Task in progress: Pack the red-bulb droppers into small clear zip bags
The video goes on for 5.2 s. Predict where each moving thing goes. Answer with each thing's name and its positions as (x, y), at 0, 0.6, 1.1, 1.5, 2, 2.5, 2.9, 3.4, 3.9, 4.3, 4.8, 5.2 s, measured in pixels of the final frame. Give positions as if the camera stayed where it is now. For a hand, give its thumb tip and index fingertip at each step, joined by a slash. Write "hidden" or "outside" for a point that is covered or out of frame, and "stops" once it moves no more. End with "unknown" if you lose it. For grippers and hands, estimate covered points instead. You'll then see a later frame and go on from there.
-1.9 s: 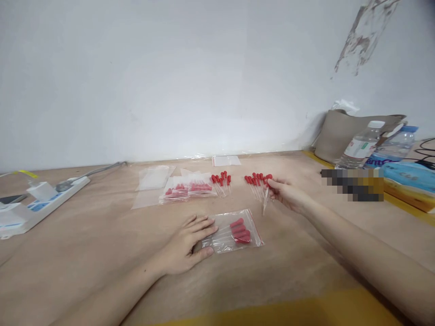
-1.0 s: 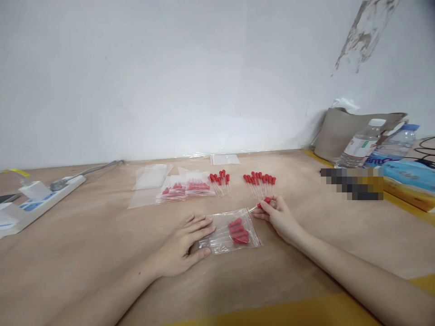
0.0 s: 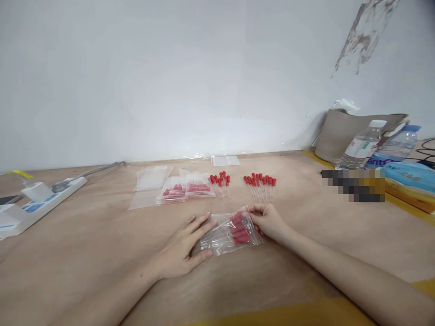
clear zip bag: (230, 232) (229, 232) (230, 232) (231, 231) (295, 174) (275, 183) (273, 183) (270, 183) (266, 183) stops
clear zip bag: hidden hidden hidden hidden hidden hidden (146, 185) (148, 168) (241, 241) (234, 236) (230, 230) (229, 227)
red-bulb dropper: hidden hidden hidden hidden hidden hidden hidden hidden (258, 179) (270, 198) (263, 207) (247, 216)
left hand: (209, 251)/(216, 222) (208, 252)/(218, 228) (209, 251)/(218, 229) (208, 251)/(218, 226) (169, 201)/(163, 187) (151, 186)/(149, 178) (155, 189)/(149, 185) (143, 170)/(142, 168) (211, 259)/(222, 236) (210, 251)/(218, 230) (211, 254)/(220, 233) (210, 251)/(218, 225)
right hand: (241, 213)/(240, 216) (249, 217)/(242, 223) (247, 214)/(245, 213) (242, 218)/(242, 220) (302, 176)/(303, 173) (275, 186)/(277, 178) unknown

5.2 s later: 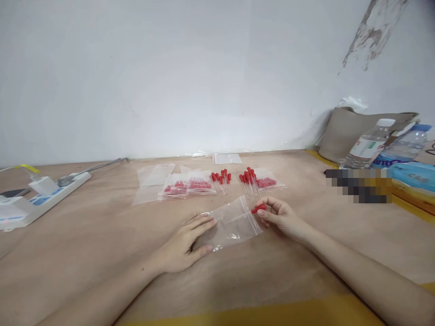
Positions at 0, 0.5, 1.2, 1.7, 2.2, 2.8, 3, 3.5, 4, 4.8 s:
red-bulb dropper: (247, 214) (243, 215) (237, 227) (235, 228) (233, 235) stops
red-bulb dropper: hidden hidden hidden hidden hidden (250, 180) (250, 186) (252, 208) (236, 222) (233, 230)
right hand: (259, 211)/(260, 208) (253, 213)/(249, 211) (250, 223)/(249, 219) (250, 219)/(255, 219) (256, 207)/(259, 204) (245, 166)/(246, 169) unknown

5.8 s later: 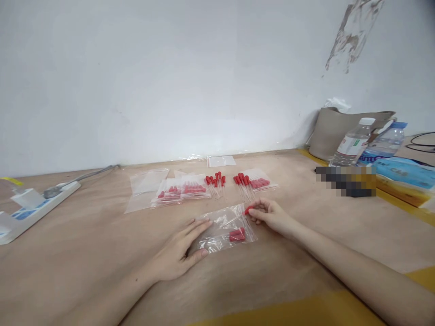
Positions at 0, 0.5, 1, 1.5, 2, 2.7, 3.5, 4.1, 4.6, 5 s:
red-bulb dropper: (238, 217) (224, 230) (225, 229) (225, 229) (225, 229) hidden hidden hidden hidden hidden
red-bulb dropper: hidden hidden (243, 182) (246, 180) (253, 202) (227, 220) (228, 223) (228, 223) (228, 223) hidden
red-bulb dropper: hidden hidden hidden hidden hidden (233, 188) (253, 192) (270, 195) (254, 208) (230, 220)
left hand: (204, 251)/(211, 222) (205, 251)/(214, 230) (205, 253)/(214, 230) (205, 252)/(214, 230) (207, 248)/(215, 221) (211, 244)/(216, 219) (210, 245)/(217, 223) stops
right hand: (248, 211)/(251, 209) (244, 222)/(238, 222) (236, 181)/(242, 181) (245, 172)/(247, 179) (260, 193)/(264, 190) (240, 212)/(241, 217) (231, 183)/(229, 184) (272, 183)/(274, 181) (258, 202)/(266, 201) (243, 215)/(243, 215)

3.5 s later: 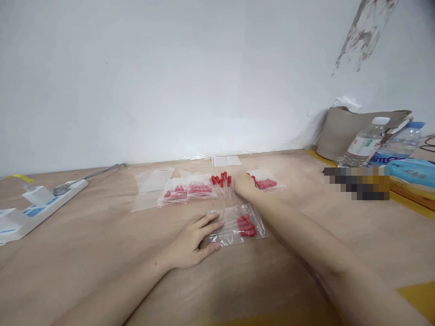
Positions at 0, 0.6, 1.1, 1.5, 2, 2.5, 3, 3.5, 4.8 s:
clear zip bag: (236, 225) (239, 228) (239, 229) (238, 227) (239, 228) (240, 230) (284, 166) (270, 181) (270, 181)
clear zip bag: hidden hidden hidden hidden hidden hidden (154, 184) (159, 184) (229, 232)
red-bulb dropper: (262, 191) (279, 195) (262, 208) (238, 220) (233, 221) hidden hidden hidden hidden
right hand: (238, 182)/(235, 183) (280, 183)/(283, 181) (266, 202)/(274, 202) (252, 215)/(251, 216) (248, 214)/(251, 217) (251, 215)/(249, 217) (295, 164)/(294, 162) (285, 176)/(300, 169) (259, 197)/(268, 188)

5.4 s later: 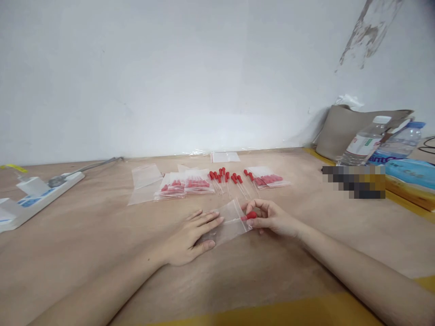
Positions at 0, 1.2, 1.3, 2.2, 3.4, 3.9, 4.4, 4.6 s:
clear zip bag: (224, 224) (229, 220) (230, 220) (233, 222) (231, 221) (230, 218) (234, 223) (234, 224)
red-bulb dropper: (241, 219) (231, 234) (235, 230) (234, 234) stops
red-bulb dropper: hidden hidden hidden (261, 191) (239, 220) (233, 224) (232, 229) (232, 229)
left hand: (213, 243)/(224, 219) (213, 238)/(222, 224) (212, 236)/(222, 225) (211, 238)/(222, 229) (213, 238)/(222, 218) (212, 237)/(222, 219) (210, 237)/(221, 225) (210, 234)/(221, 227)
right hand: (249, 223)/(250, 215) (253, 230)/(247, 231) (255, 221)/(249, 223) (258, 187)/(266, 170) (253, 219)/(252, 218) (249, 222)/(245, 220) (255, 181)/(254, 179) (247, 182)/(246, 178)

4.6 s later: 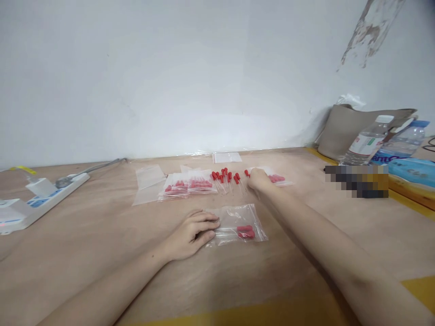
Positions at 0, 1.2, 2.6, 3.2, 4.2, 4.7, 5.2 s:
red-bulb dropper: (249, 179) (249, 216) (232, 223) (232, 223) (232, 223) hidden hidden
red-bulb dropper: hidden (243, 182) (241, 183) (270, 194) (250, 208) (239, 217) (233, 216)
left hand: (214, 234)/(224, 227) (217, 239)/(222, 216) (217, 238)/(224, 223) (217, 237)/(226, 223) (217, 237)/(224, 219) stops
right hand: (249, 183)/(248, 178) (256, 210)/(258, 209) (237, 179)/(238, 177) (267, 193)/(274, 177) (256, 202)/(260, 200) (247, 213)/(251, 212) (248, 216)/(245, 211)

